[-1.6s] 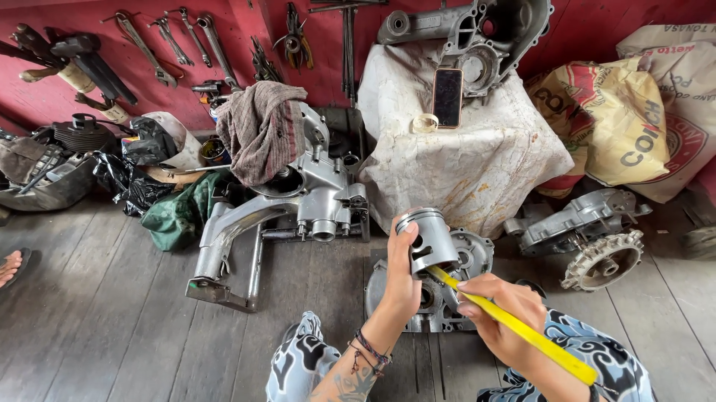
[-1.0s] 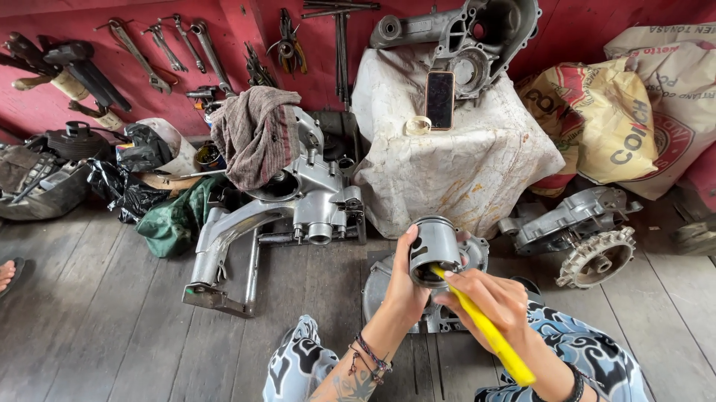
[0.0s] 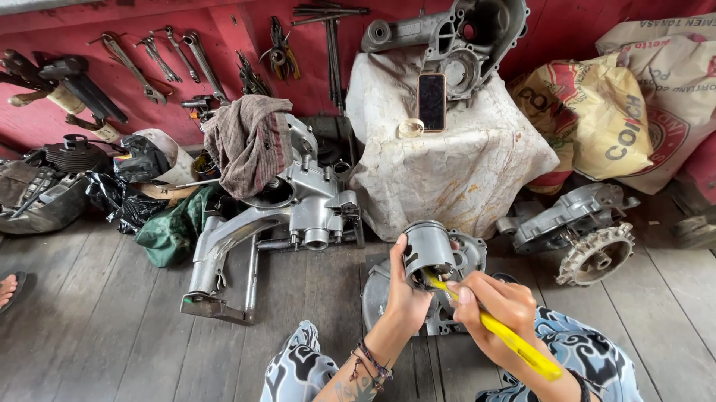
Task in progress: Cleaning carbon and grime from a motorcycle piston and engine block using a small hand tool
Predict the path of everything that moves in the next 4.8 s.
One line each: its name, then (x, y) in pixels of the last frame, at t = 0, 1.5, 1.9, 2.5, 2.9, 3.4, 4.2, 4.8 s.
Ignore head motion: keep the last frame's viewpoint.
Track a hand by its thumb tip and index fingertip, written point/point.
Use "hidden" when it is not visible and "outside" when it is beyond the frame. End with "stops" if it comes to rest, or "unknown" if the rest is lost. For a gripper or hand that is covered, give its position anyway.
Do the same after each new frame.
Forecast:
silver motorcycle piston: (428, 254) (426, 255) (430, 257) (426, 260) (425, 260) (428, 251) (441, 266) (442, 272)
yellow-handled wire brush: (490, 323) (562, 333) (507, 340) (483, 337) (484, 337) (512, 316) (543, 310) (541, 316)
left hand: (402, 238)/(437, 232) (401, 236)/(456, 234) (401, 241)/(450, 230) (398, 241)/(449, 234) (397, 241)/(444, 235) (396, 232)/(434, 232) (413, 241)/(444, 250) (418, 249)/(444, 252)
right hand: (463, 294)/(455, 292) (612, 343)/(561, 324) (507, 333)/(483, 320) (473, 317)/(461, 314) (469, 321)/(456, 314) (489, 295)/(474, 294) (494, 298)/(487, 288) (498, 304)/(485, 299)

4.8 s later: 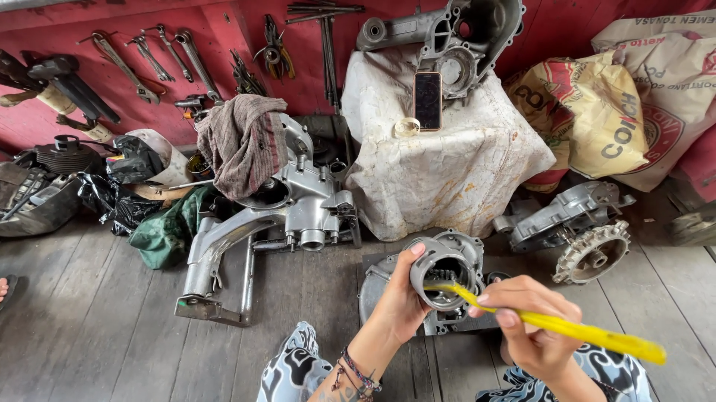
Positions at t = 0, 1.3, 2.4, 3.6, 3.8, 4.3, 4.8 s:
silver motorcycle piston: (440, 274) (446, 281) (441, 281) (449, 286) (449, 285) (451, 287) (446, 283)
yellow-handled wire brush: (540, 320) (556, 316) (535, 353) (579, 342) (566, 332) (552, 349) (556, 345)
left hand: (416, 250)/(442, 253) (416, 254)/(446, 255) (412, 252)/(446, 258) (429, 263)/(434, 259) (437, 263)/(449, 258) (439, 263)/(440, 252) (433, 256)/(442, 265)
right hand: (496, 307)/(483, 302) (517, 305)/(501, 300) (490, 329)/(486, 323) (514, 310)/(514, 315) (501, 297)/(504, 302) (488, 304)/(516, 336) (503, 301)/(521, 329)

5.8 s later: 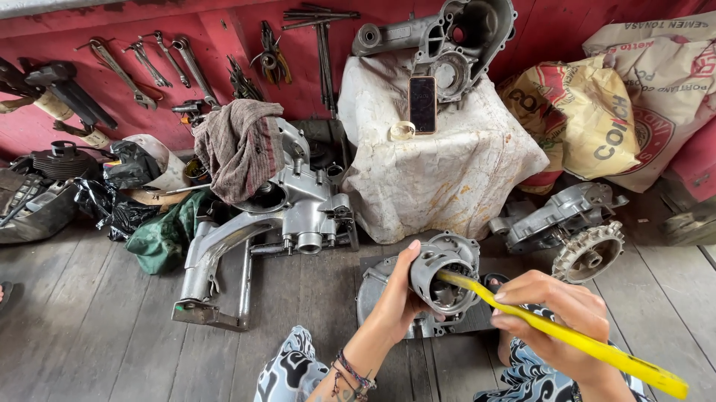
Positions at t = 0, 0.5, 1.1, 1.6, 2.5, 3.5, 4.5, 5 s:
silver motorcycle piston: (443, 279) (445, 288) (447, 292) (441, 286) (441, 275) (406, 247) (390, 247) (403, 265)
yellow-handled wire brush: (556, 331) (564, 336) (553, 341) (543, 338) (532, 344) (565, 276) (483, 254) (484, 250)
left hand: (413, 243)/(446, 255) (416, 251)/(444, 261) (419, 257)/(438, 264) (412, 250)/(448, 274) (411, 250)/(439, 251) (372, 231)/(393, 220) (356, 221)/(402, 215) (382, 242)/(421, 229)
right hand: (491, 323)/(502, 305) (494, 332)/(485, 315) (481, 329)/(477, 323) (476, 318)/(474, 309) (502, 325)/(502, 315) (505, 289)/(509, 279) (441, 257)/(468, 266) (435, 261)/(472, 261)

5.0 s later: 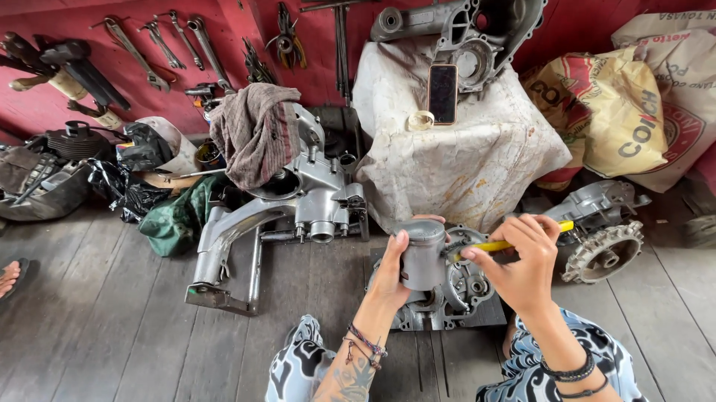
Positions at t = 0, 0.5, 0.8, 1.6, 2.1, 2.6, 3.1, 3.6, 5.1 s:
silver motorcycle piston: (422, 255) (431, 257) (425, 263) (439, 276) (437, 270) (437, 276) (450, 283) (452, 285) (431, 269)
yellow-handled wire brush: (507, 242) (509, 244) (510, 243) (507, 273) (506, 268) (501, 253) (505, 252) (505, 249) (489, 258)
left hand: (402, 231)/(441, 219) (412, 243)/(446, 213) (397, 233)/(442, 232) (416, 271)/(447, 240) (419, 257)/(438, 242) (420, 255)/(436, 214) (433, 259)/(448, 218) (437, 263)/(446, 218) (406, 245)/(430, 244)
right hand: (456, 251)/(494, 253) (468, 255)/(489, 249) (463, 255)/(493, 249) (464, 266)/(492, 285) (472, 261)/(488, 278) (476, 241)/(486, 264) (480, 242)/(493, 264) (481, 239)/(495, 260) (464, 253)/(476, 269)

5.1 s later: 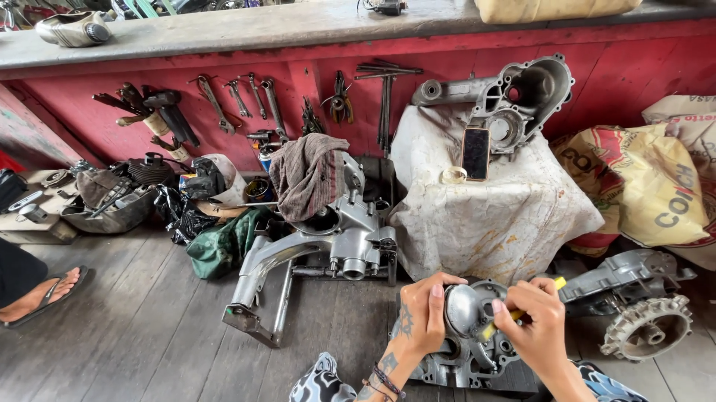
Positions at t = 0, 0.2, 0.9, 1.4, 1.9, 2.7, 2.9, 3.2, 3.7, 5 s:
silver motorcycle piston: (463, 310) (473, 318) (462, 309) (459, 305) (463, 310) (482, 332) (478, 328) (473, 327) (460, 315) (451, 301)
yellow-handled wire brush: (521, 309) (532, 297) (518, 295) (530, 298) (539, 310) (549, 300) (526, 323) (553, 301) (511, 298) (535, 305)
left hand: (441, 284)/(463, 287) (455, 292)/(473, 292) (441, 282)/(463, 284) (437, 276)/(462, 282) (441, 280)/(467, 285) (474, 305)/(489, 303) (465, 304)/(483, 301) (453, 292)/(488, 288) (450, 264)/(480, 272) (416, 270)/(466, 266)
right hand: (496, 301)/(508, 319) (506, 283)/(517, 305) (486, 299)/(503, 310) (490, 292)/(506, 309) (499, 301)/(521, 325) (512, 287)/(531, 312) (490, 320)/(513, 337) (520, 282)/(538, 314) (507, 315)/(495, 294) (507, 310)/(524, 314)

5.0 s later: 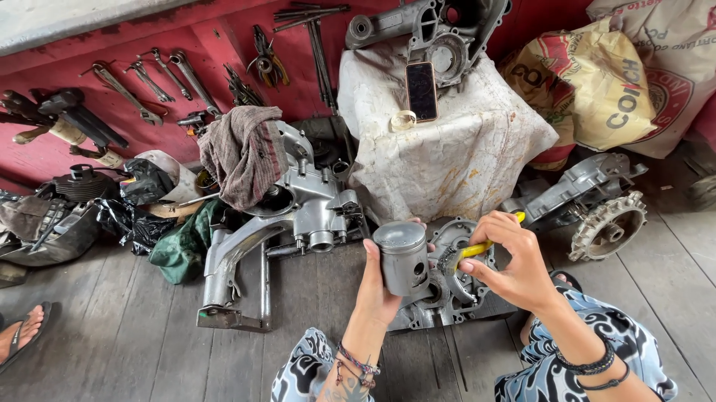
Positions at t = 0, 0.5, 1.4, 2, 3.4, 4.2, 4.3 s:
silver motorcycle piston: (403, 258) (410, 257) (408, 259) (409, 254) (395, 250) (379, 258) (382, 262)
yellow-handled wire brush: (481, 246) (483, 237) (484, 241) (494, 235) (467, 263) (479, 253) (480, 253)
left hand: (361, 237)/(414, 219) (381, 240)/(412, 227) (396, 251)/(404, 228) (380, 252)/(407, 212) (359, 238)/(401, 210) (336, 229)/(406, 214) (336, 232)/(408, 218)
right hand: (454, 258)/(473, 257) (445, 254)/(468, 248) (442, 262)/(469, 249) (447, 255)/(476, 242) (423, 300)/(455, 275) (444, 278)/(467, 264) (443, 279)/(467, 264)

